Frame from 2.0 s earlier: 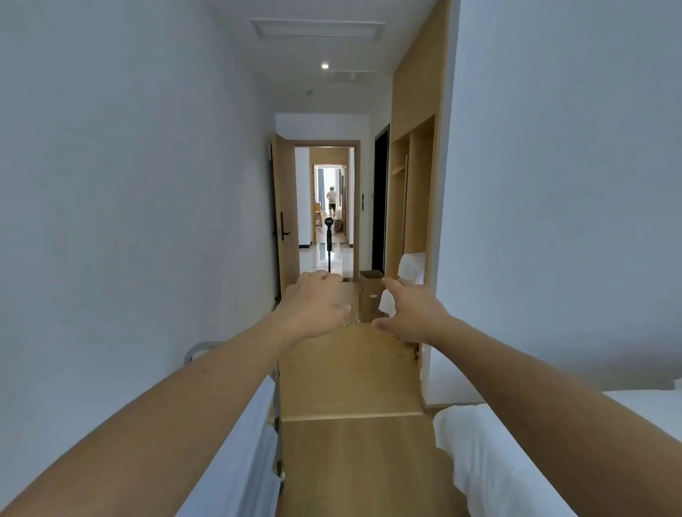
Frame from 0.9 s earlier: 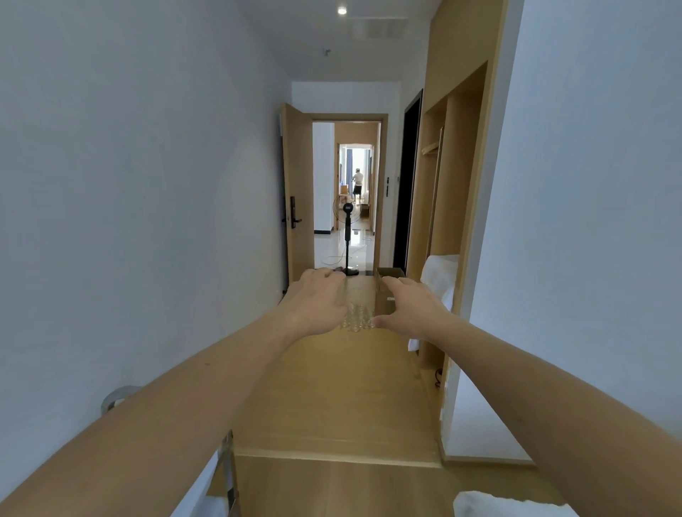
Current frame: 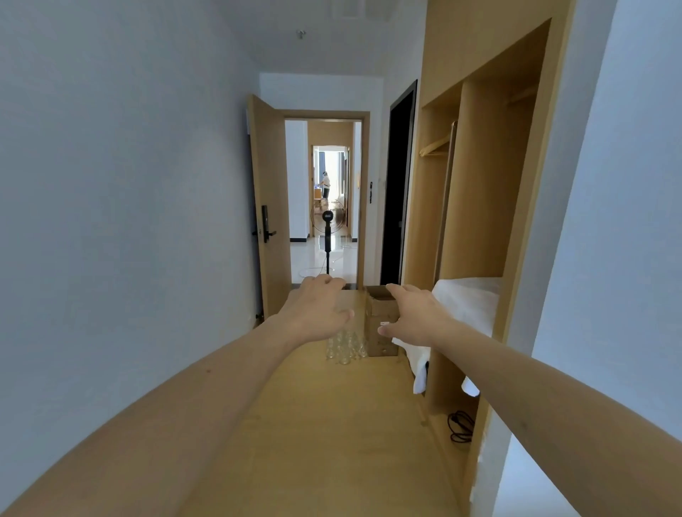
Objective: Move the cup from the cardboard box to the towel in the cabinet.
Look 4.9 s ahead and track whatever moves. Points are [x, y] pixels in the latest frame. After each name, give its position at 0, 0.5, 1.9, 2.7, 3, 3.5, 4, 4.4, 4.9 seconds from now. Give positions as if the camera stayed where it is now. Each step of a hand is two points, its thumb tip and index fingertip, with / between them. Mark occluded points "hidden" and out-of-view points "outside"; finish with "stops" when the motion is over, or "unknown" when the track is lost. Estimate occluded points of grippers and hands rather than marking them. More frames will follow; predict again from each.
left hand: [351, 310]/[343, 281] [358, 258]/[352, 240] [329, 228]/[327, 220] [345, 219]/[343, 213] [357, 222]/[356, 216] [376, 230]/[379, 225] [396, 256]/[400, 255] [405, 274]/[410, 274] [413, 291]/[415, 293]
right hand: [379, 326]/[387, 282] [375, 274]/[379, 248] [337, 238]/[343, 226] [354, 225]/[358, 216] [362, 227]/[368, 218] [380, 236]/[391, 231] [399, 263]/[413, 263] [408, 286]/[420, 290] [415, 303]/[424, 310]

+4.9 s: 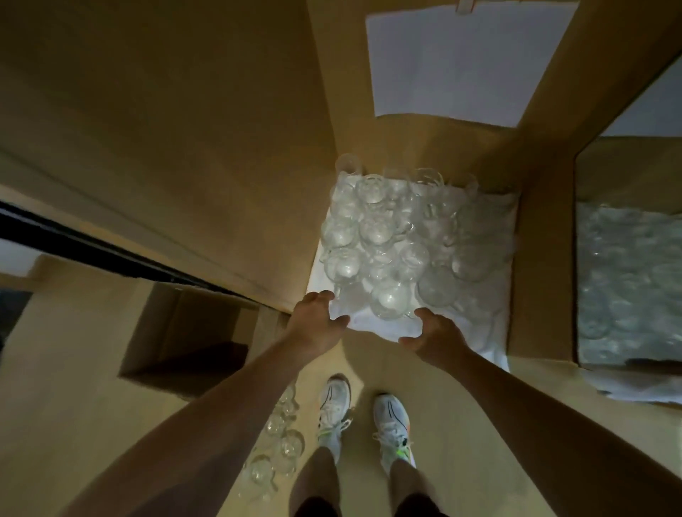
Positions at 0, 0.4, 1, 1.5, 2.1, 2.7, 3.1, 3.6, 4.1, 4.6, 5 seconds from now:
dimpled glass mug with handle: [343, 265] [343, 265] [341, 270] [337, 281] [327, 254] [304, 85] [396, 126] hidden hidden hidden hidden
dimpled glass mug with handle: [391, 298] [391, 298] [389, 301] [393, 303] [404, 278] [470, 156] hidden hidden hidden hidden hidden
left hand: [346, 316]/[331, 294] [347, 299]/[330, 290] [345, 295]/[342, 299] [337, 298]/[336, 306] [327, 268]/[326, 285] [230, 138]/[232, 174] [195, 237]/[209, 339] unknown
right hand: [399, 336]/[417, 311] [394, 325]/[416, 308] [389, 326]/[394, 327] [395, 335]/[398, 334] [406, 315]/[411, 315] [506, 194]/[484, 241] unknown

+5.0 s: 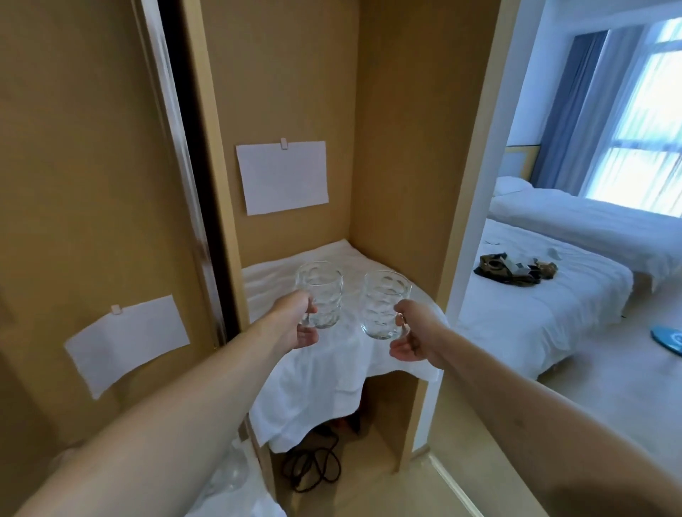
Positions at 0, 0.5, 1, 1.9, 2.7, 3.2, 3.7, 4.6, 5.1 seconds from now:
dimpled glass mug with handle: [320, 295] [304, 278] [289, 275] [271, 287] [258, 270] [255, 263] [248, 273] stops
dimpled glass mug with handle: [385, 305] [355, 282] [332, 270] [314, 275] [305, 261] [299, 252] [291, 258] [274, 264] [271, 264]
left hand: [310, 303]/[315, 311] [299, 287]/[304, 291] [288, 278]/[296, 284] [280, 296]/[268, 297] [273, 275]/[250, 265] [255, 266]/[247, 249] [262, 262]/[252, 255] [258, 269]/[245, 250] [261, 267]/[247, 248]
right hand: [396, 310]/[396, 325] [364, 283]/[364, 296] [338, 271]/[341, 280] [332, 287]/[326, 276] [312, 269]/[307, 257] [306, 259]/[301, 246] [299, 259]/[279, 244] [277, 266]/[263, 243] [272, 265]/[261, 243]

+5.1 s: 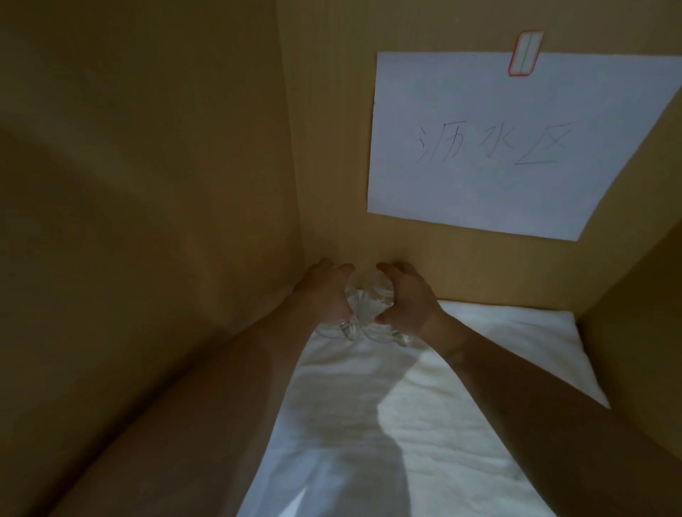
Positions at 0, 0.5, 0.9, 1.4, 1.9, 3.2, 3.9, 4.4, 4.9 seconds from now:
dimpled glass mug with handle: [334, 314] [342, 314] [328, 356] [328, 356] [328, 356] [328, 356] hidden hidden hidden
dimpled glass mug with handle: [378, 312] [389, 313] [388, 337] [388, 337] [388, 337] [388, 337] hidden hidden hidden
left hand: [353, 316]/[352, 264] [363, 309]/[361, 258] [406, 379]/[397, 306] outside outside outside outside/[32, 480] [103, 490]/[111, 444] [133, 495]/[149, 447]
right hand: [374, 320]/[379, 264] [395, 332]/[410, 264] [427, 414]/[445, 317] outside outside outside outside/[109, 506] [128, 487]/[173, 459] [152, 482]/[188, 449]

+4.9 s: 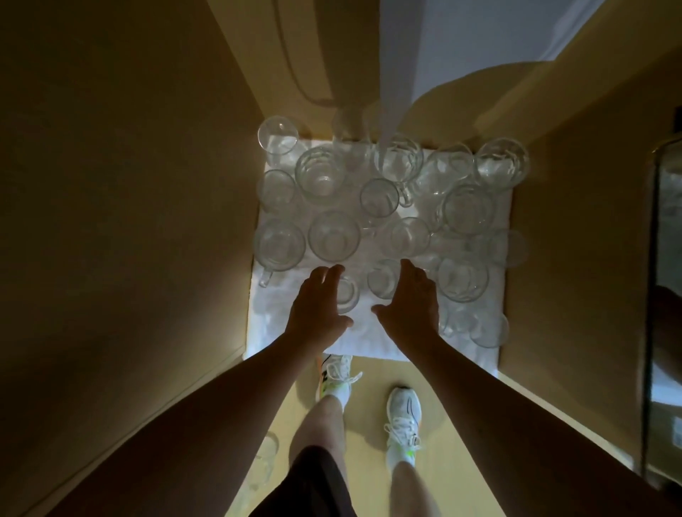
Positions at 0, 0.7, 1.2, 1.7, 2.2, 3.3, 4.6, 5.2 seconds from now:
tall clear glass tumbler: [342, 293] [311, 299] [225, 267] hidden hidden hidden hidden hidden
tall clear glass tumbler: [386, 280] [387, 280] [541, 198] hidden hidden hidden hidden hidden
left hand: [352, 321]/[339, 266] [326, 338]/[300, 274] [308, 463]/[29, 206] unknown
right hand: [372, 307]/[403, 265] [366, 319]/[405, 266] unknown

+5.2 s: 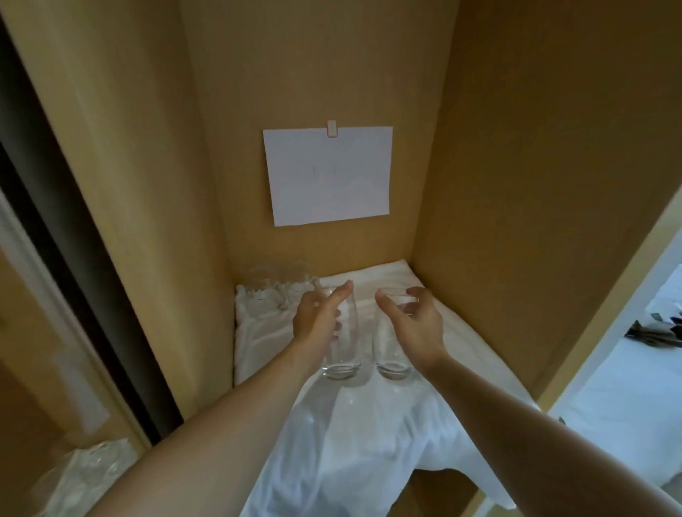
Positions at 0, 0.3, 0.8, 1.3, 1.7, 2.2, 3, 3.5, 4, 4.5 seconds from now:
tall clear glass tumbler: [339, 333] [336, 317] [329, 306] [328, 288] [338, 246] [340, 247] [331, 263] stops
tall clear glass tumbler: [394, 334] [388, 316] [372, 298] [374, 280] [390, 260] [389, 256] [355, 257] stops
left hand: [349, 278]/[333, 292] [356, 290]/[320, 286] [354, 305]/[317, 287] [346, 314]/[314, 289] [352, 263]/[321, 237] [362, 256]/[334, 230] [350, 271]/[328, 244] [350, 261]/[326, 233] [354, 275]/[333, 245] [383, 339]/[366, 305]
right hand: [381, 291]/[405, 288] [372, 284]/[397, 279] [357, 321]/[377, 286] [365, 304]/[383, 285] [378, 275]/[400, 260] [378, 277]/[387, 242] [358, 276]/[349, 241] [362, 272]/[361, 231] [360, 291]/[366, 251] [398, 356]/[408, 310]

